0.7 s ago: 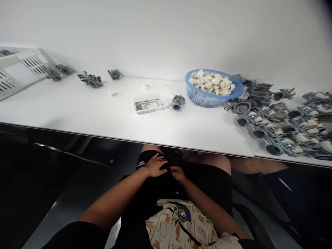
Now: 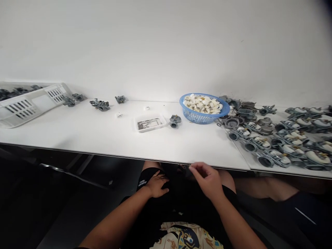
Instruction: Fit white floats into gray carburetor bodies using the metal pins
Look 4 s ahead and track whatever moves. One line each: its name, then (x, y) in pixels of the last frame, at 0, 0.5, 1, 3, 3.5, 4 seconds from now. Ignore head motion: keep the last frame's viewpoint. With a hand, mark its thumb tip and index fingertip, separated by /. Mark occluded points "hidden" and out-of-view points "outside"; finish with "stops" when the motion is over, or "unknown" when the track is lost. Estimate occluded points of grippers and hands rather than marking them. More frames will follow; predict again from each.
left hand: (169, 192)/(171, 181) (169, 192)/(171, 182) (131, 136)/(132, 134) (126, 117)/(122, 116) (125, 117)/(114, 112) (118, 108)/(104, 110)
right hand: (190, 167)/(191, 167) (186, 131)/(184, 127) (184, 132)/(185, 127) unknown

